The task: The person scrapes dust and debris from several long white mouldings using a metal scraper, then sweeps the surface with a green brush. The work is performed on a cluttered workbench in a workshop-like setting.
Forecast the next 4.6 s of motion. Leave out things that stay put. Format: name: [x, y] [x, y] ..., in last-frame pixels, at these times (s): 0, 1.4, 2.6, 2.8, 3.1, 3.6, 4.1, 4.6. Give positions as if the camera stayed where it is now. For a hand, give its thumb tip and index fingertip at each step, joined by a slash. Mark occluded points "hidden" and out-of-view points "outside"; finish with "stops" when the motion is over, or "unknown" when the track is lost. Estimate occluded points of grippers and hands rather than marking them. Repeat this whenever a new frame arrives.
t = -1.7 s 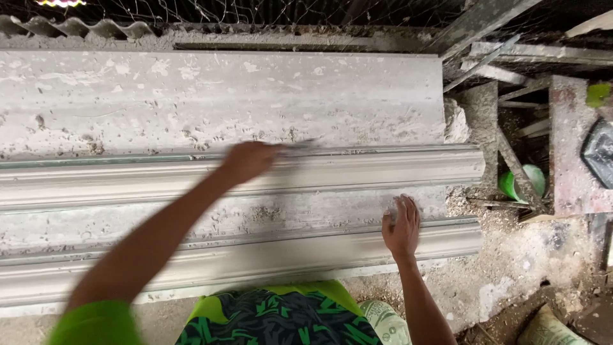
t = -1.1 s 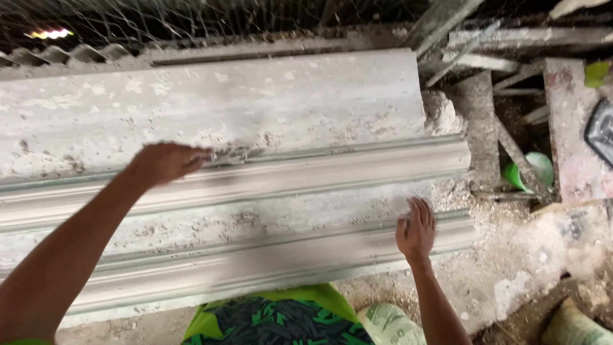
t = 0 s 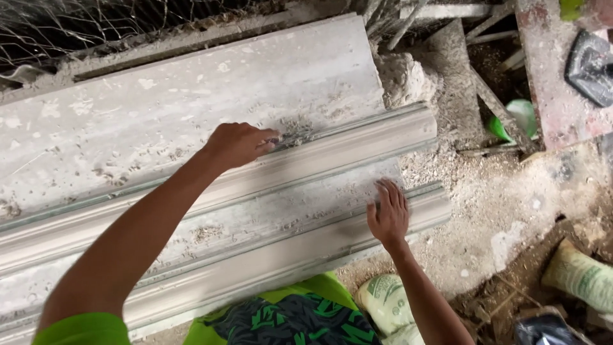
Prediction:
metal scraper with purple handle: [278, 141] [328, 131] [416, 69] [363, 87] [308, 89] [179, 264] outside outside
left hand: [270, 146]/[273, 141] [314, 140]/[314, 131] [398, 85]/[401, 86] [334, 95]/[348, 99] [289, 99]/[290, 98] [183, 292]/[179, 270] outside outside
right hand: [371, 199]/[375, 184] [368, 204]/[377, 185] [372, 200]/[378, 183] [371, 203]/[378, 184] [372, 202]/[377, 184] [390, 219]/[393, 206] [116, 254]/[113, 239] outside

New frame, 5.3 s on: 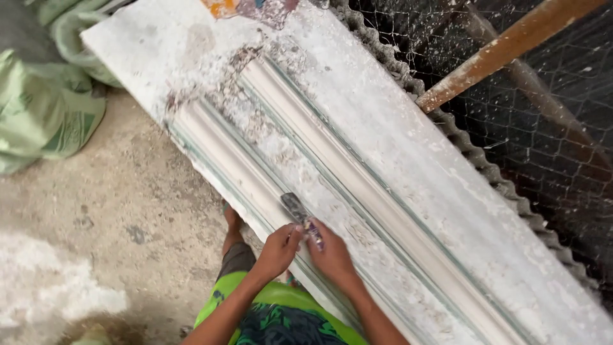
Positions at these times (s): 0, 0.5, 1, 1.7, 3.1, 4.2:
metal scraper with purple handle: [302, 217] [286, 140] [289, 138] [273, 120] [251, 95] [237, 61]
left hand: [299, 227]/[303, 235] [265, 141]/[277, 129] [275, 139]/[280, 135] [263, 124]/[269, 120] [233, 95]/[242, 94] [220, 49]/[234, 57]
right hand: [307, 237]/[311, 218] [287, 157]/[294, 149] [291, 140]/[293, 140] [274, 119]/[280, 122] [249, 94]/[254, 94] [367, 279]/[379, 274]

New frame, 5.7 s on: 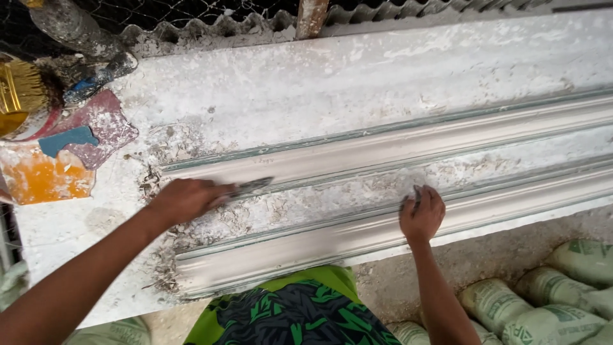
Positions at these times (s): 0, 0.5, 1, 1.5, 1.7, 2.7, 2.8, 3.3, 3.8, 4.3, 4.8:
metal scraper with purple handle: [241, 189] [348, 171] [333, 172] [318, 188] [282, 194] [319, 178] [382, 163] [461, 148] [546, 133] [486, 152] [592, 128]
left hand: [225, 199]/[235, 192] [335, 187]/[349, 176] [316, 187]/[326, 176] [285, 206]/[309, 196] [231, 213]/[273, 201] [314, 193]/[316, 180] [368, 177]/[374, 162] [446, 164]/[451, 151] [541, 135]/[535, 132] [466, 163]/[484, 155] [567, 136]/[588, 133]
right hand: [412, 199]/[419, 190] [411, 199]/[418, 190] [410, 201]/[417, 191] [408, 200]/[414, 191] [409, 199]/[411, 190] [522, 178]/[523, 168] [521, 177]/[523, 168] [519, 178]/[521, 169] [516, 184]/[521, 171] outside outside

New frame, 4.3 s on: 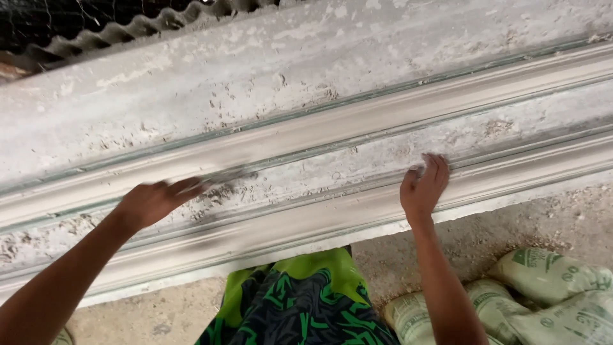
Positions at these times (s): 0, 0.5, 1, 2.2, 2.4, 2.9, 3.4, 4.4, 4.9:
metal scraper with purple handle: [215, 180] [356, 141] [298, 150] [496, 99] [456, 107] [532, 89] [447, 124] [612, 67] [606, 70]
left hand: [172, 198]/[200, 186] [329, 153]/[352, 149] [282, 160]/[285, 150] [485, 106]/[489, 99] [446, 116]/[446, 108] [524, 92]/[518, 88] [413, 136]/[441, 130] [601, 76]/[597, 73] [600, 75]/[592, 69]
right hand: [415, 169]/[424, 154] [406, 164]/[413, 155] [406, 164]/[415, 154] [554, 127]/[558, 117] [554, 129]/[558, 117] [545, 129]/[552, 117] outside outside outside

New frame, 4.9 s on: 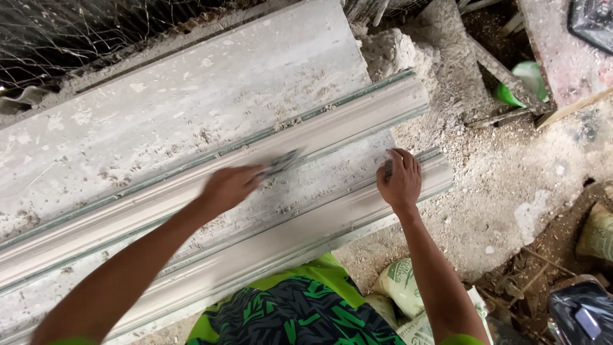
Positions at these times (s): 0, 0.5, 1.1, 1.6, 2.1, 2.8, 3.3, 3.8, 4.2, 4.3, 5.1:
metal scraper with purple handle: [274, 168] [290, 159] [325, 144] [319, 148] [347, 136] [428, 101] [316, 160] [435, 107] [323, 156] [293, 169] [345, 72]
left hand: [260, 178]/[266, 166] [277, 170]/[283, 159] [312, 156]/[316, 147] [307, 160]/[311, 152] [329, 153]/[338, 141] [415, 114]/[419, 106] [285, 172]/[309, 167] [417, 115]/[419, 120] [288, 176]/[315, 165] [256, 187]/[282, 181] [332, 84]/[329, 67]

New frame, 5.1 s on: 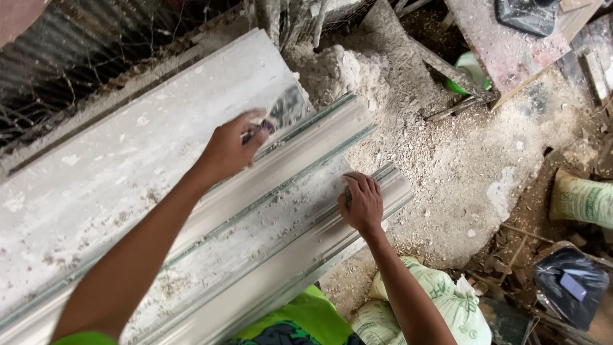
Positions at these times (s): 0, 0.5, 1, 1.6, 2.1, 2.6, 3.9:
metal scraper with purple handle: [276, 115] [281, 91] [296, 71] [107, 228] outside outside outside
left hand: [264, 131]/[260, 112] [269, 95]/[274, 95] [283, 86]/[289, 85] [122, 258]/[93, 233] outside outside outside
right hand: [343, 193]/[344, 180] [347, 192]/[346, 178] [343, 193]/[342, 179] [348, 183]/[344, 171] [202, 276]/[187, 271] outside outside

